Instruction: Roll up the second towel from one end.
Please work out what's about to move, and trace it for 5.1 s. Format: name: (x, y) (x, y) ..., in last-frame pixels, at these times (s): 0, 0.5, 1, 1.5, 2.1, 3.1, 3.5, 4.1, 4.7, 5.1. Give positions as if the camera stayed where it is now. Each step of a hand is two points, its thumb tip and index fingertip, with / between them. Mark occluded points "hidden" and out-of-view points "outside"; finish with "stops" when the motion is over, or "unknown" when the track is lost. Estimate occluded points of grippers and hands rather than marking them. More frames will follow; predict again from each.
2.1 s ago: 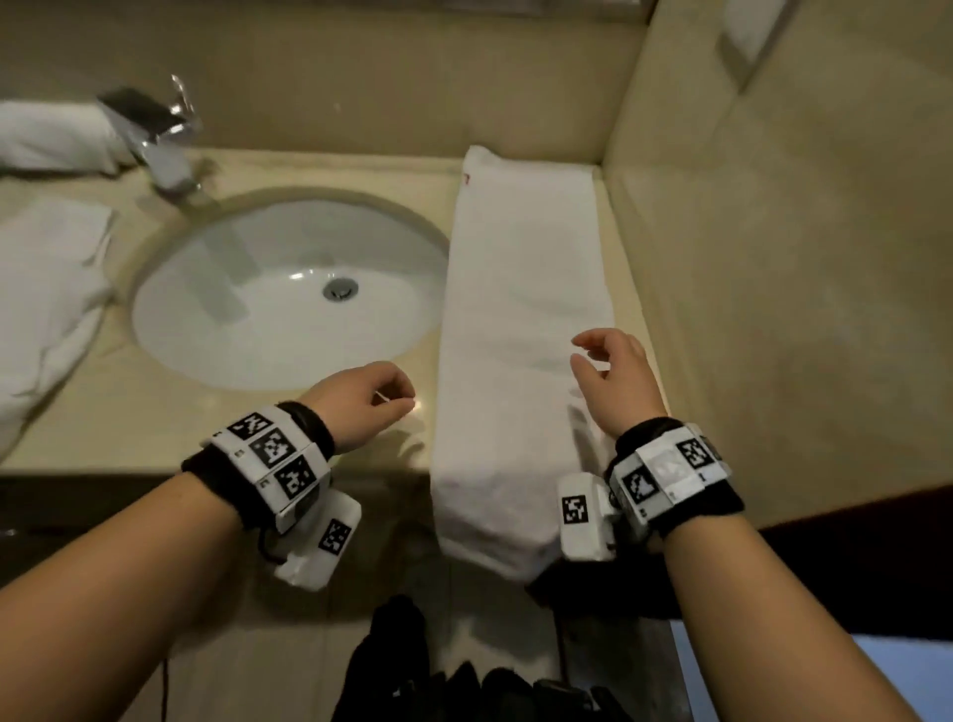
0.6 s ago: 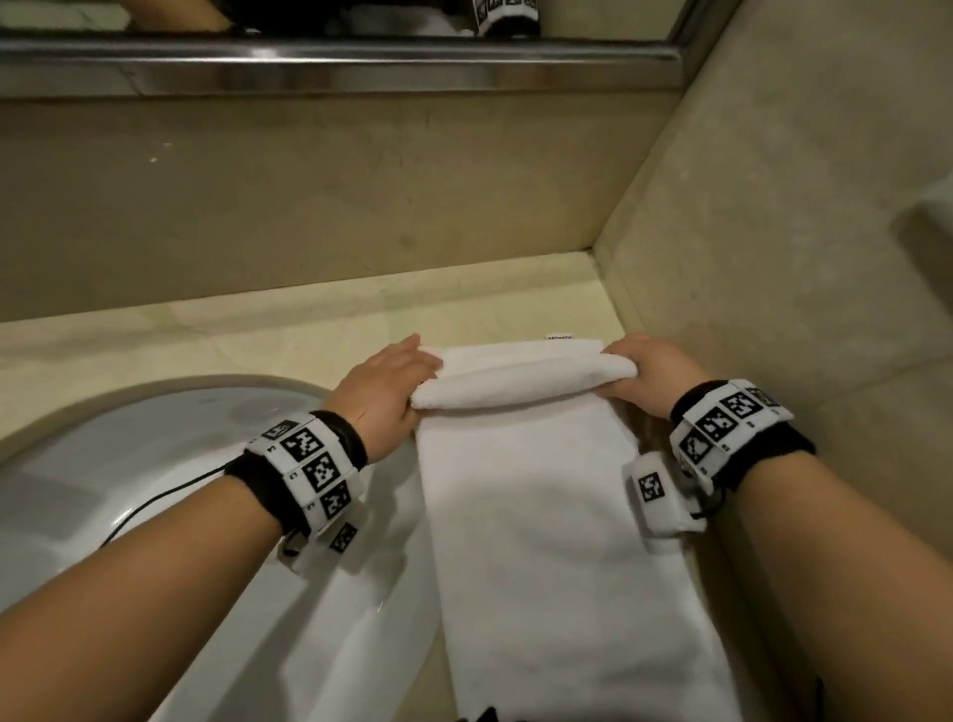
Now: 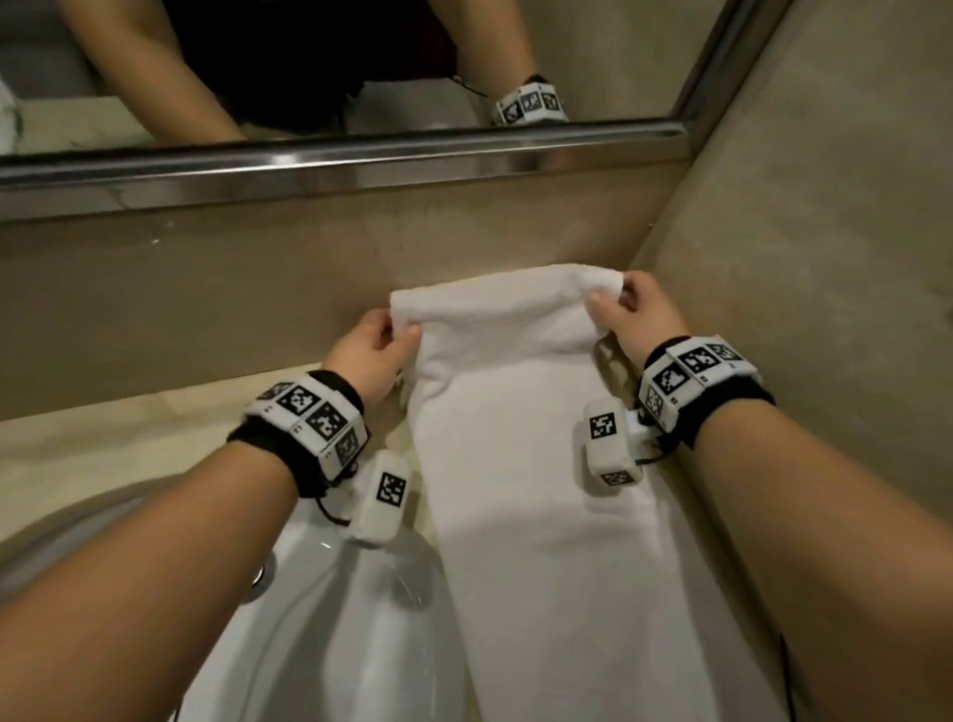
white hand towel: (548, 514) (542, 506) (598, 653) outside outside (586, 681) (579, 677) (562, 623) (572, 631) (573, 626)
left hand: (416, 322)/(404, 315) (406, 350)/(396, 345) (507, 702)/(508, 659) outside outside outside outside outside outside outside
right hand: (587, 294)/(600, 284) (573, 322)/(586, 325) (674, 557)/(657, 526) outside outside outside outside outside outside outside/(612, 711)

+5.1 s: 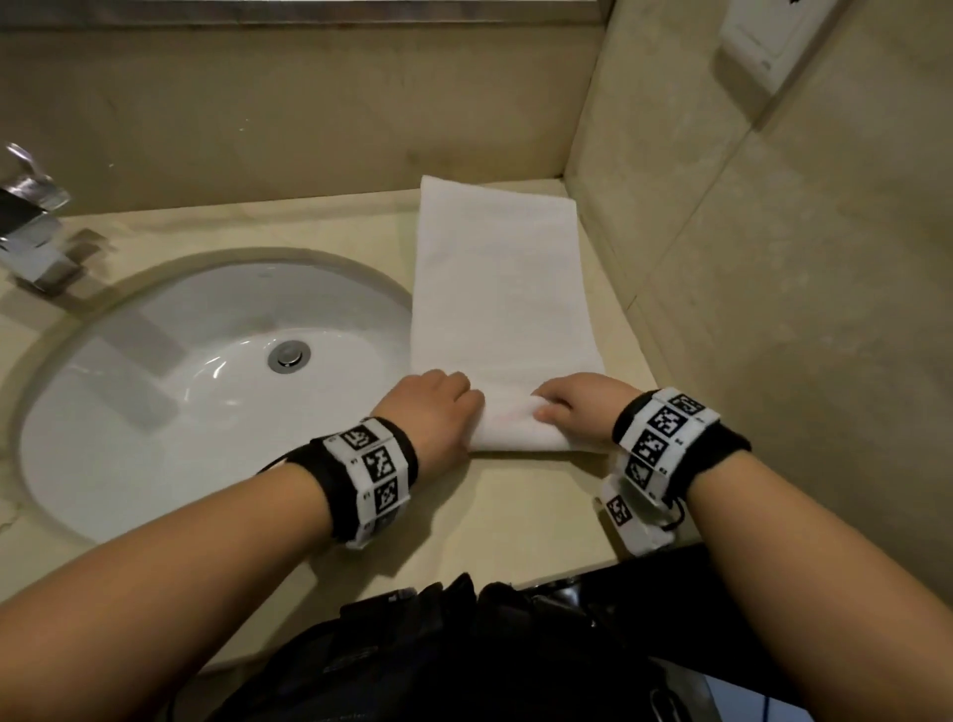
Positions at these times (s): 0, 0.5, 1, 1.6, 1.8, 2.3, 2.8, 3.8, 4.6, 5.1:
white hand towel: (500, 320) (503, 337) (505, 358) (511, 367) (506, 373) (510, 392) (513, 393) (496, 409) (505, 394) (503, 395)
left hand: (471, 443)/(473, 398) (486, 449)/(479, 390) (502, 487)/(493, 408) (510, 452)/(488, 404) (521, 448)/(493, 411) (522, 451)/(499, 418) (515, 445)/(498, 394) (481, 404)/(484, 371) (469, 427)/(484, 330) (454, 448)/(480, 336)
right hand: (535, 406)/(529, 396) (539, 407)/(533, 402) (521, 434)/(530, 417) (528, 434)/(533, 404) (531, 454)/(535, 399) (536, 465)/(544, 407) (528, 443)/(533, 381) (518, 421)/(517, 357) (530, 393)/(534, 359) (534, 408)/(537, 369)

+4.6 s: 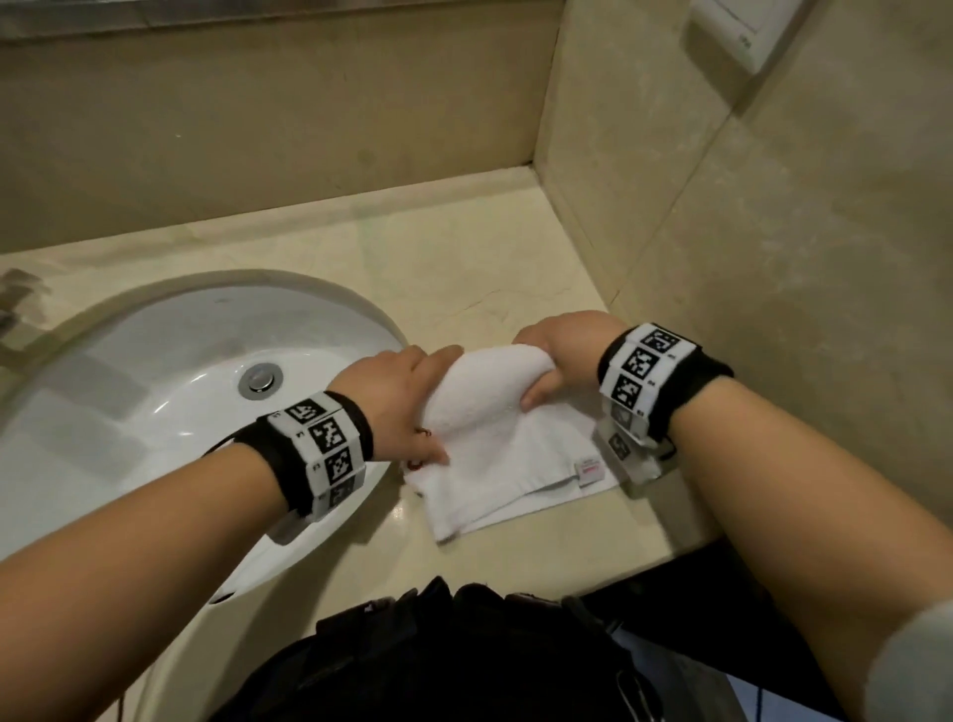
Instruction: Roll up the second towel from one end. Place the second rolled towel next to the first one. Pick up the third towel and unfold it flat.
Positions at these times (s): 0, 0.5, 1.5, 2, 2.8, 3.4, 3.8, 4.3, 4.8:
white hand towel: (488, 412) (488, 414) (486, 396) (182, 435) outside outside stops
white hand towel: hidden hidden outside outside outside outside outside (52, 616) (494, 459)
left hand: (453, 454)/(460, 346) (439, 478)/(457, 354) (421, 450)/(440, 363) (17, 558)/(19, 428) outside outside outside outside (515, 595)/(514, 478)
right hand: (515, 409)/(517, 370) (521, 425)/(521, 380) (542, 435)/(522, 369) (228, 479)/(194, 408) outside outside outside outside/(28, 507) (578, 452)/(596, 434)

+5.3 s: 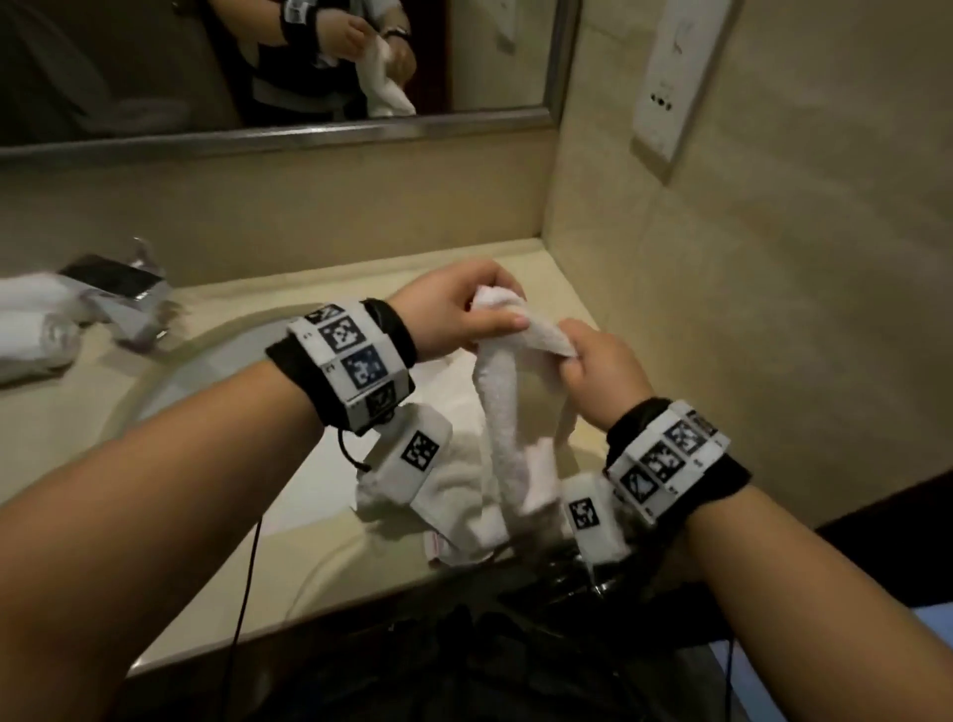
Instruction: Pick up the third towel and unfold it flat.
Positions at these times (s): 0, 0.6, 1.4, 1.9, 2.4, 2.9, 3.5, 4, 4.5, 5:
white hand towel: (491, 447) (490, 360) (501, 383) (520, 286) (608, 376) (491, 333) (470, 382) (467, 379) (464, 373) (470, 383)
left hand: (523, 318)/(522, 298) (424, 378)/(427, 363) (382, 248)/(408, 229) (472, 378)/(475, 321) (555, 235)/(565, 242) (330, 238)/(331, 230) (334, 292)/(339, 297) (322, 289)/(329, 297) (332, 296)/(305, 282) (457, 536)/(453, 469)
right hand: (552, 346)/(540, 341) (595, 92)/(596, 134) (609, 247)/(608, 224) unknown

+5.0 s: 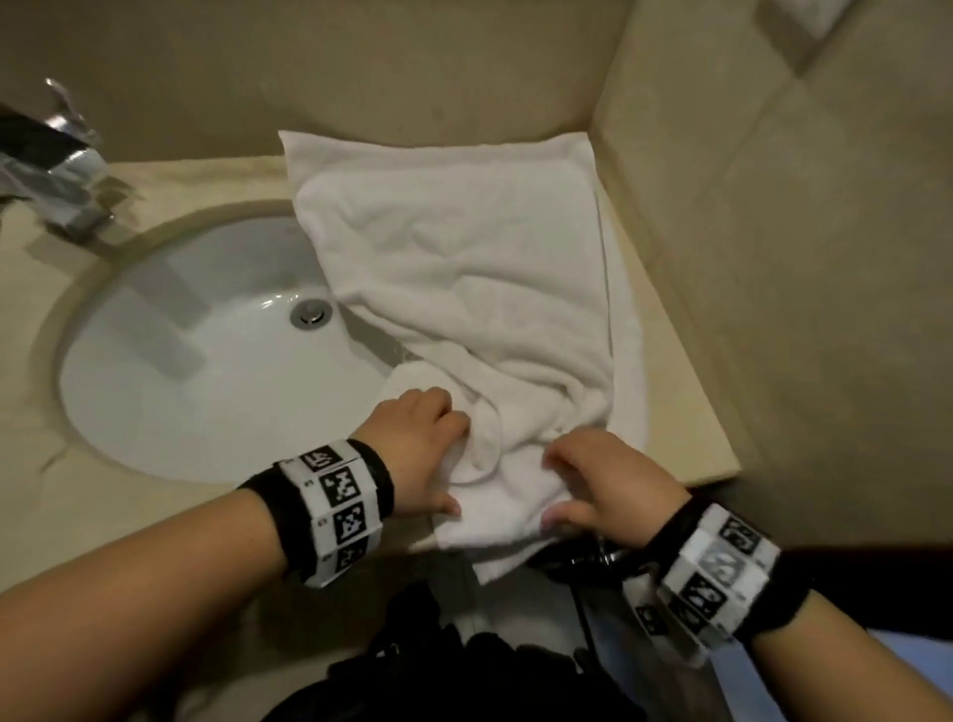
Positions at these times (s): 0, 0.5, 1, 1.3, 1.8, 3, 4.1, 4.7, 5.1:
white hand towel: (484, 320) (492, 300) (499, 329) (494, 345) (485, 349) (481, 367) (471, 374) (464, 375) (472, 388)
left hand: (461, 506)/(461, 426) (396, 384)/(399, 387) (451, 518)/(481, 447) (433, 550)/(413, 519) (330, 498)/(310, 463) (308, 416)/(295, 415) (281, 185)/(292, 210) (254, 170)/(247, 194) (245, 192)/(231, 197)
right hand: (541, 515)/(546, 470) (691, 421)/(674, 402) (542, 510)/(542, 488) (555, 553)/(555, 537) (682, 418)/(682, 406) (667, 359)/(662, 333) (576, 205)/(581, 203) (581, 194)/(578, 198) (573, 192)/(575, 190)

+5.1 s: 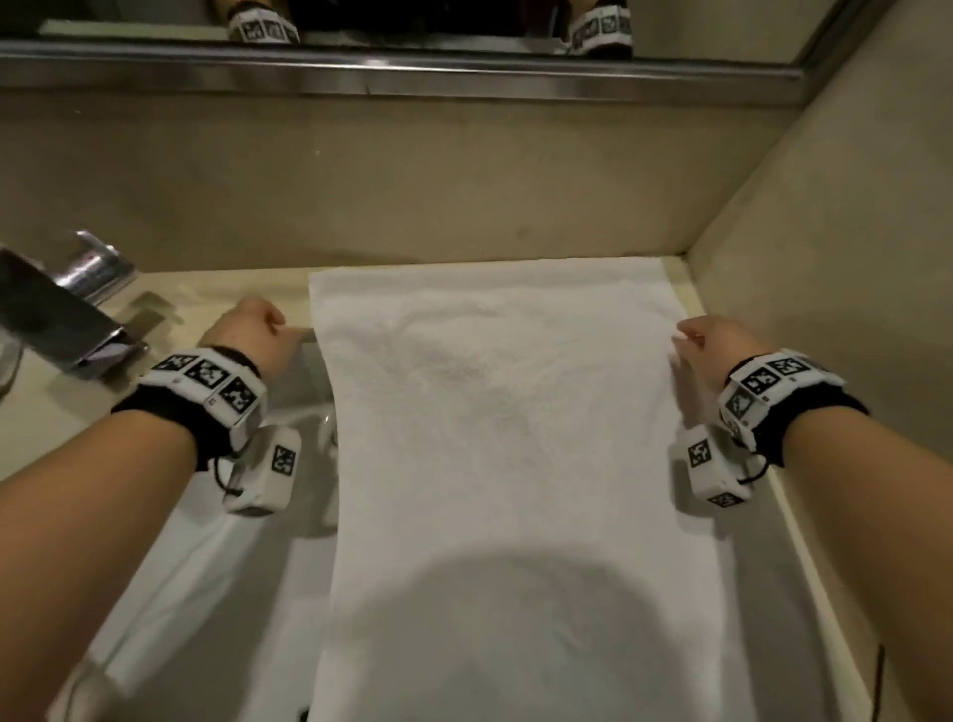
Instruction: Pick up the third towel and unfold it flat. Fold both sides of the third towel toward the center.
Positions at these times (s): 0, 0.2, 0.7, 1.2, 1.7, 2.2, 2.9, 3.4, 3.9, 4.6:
white hand towel: (521, 499) (521, 499) (521, 444) (528, 438) (525, 437) (532, 450) (571, 444) (572, 446) (571, 450) (612, 458)
left hand: (296, 325)/(280, 326) (316, 496)/(302, 499) outside outside outside outside outside outside outside (682, 667)/(680, 620)
right hand: (681, 338)/(679, 327) (747, 413)/(733, 402) outside outside outside outside outside outside outside outside

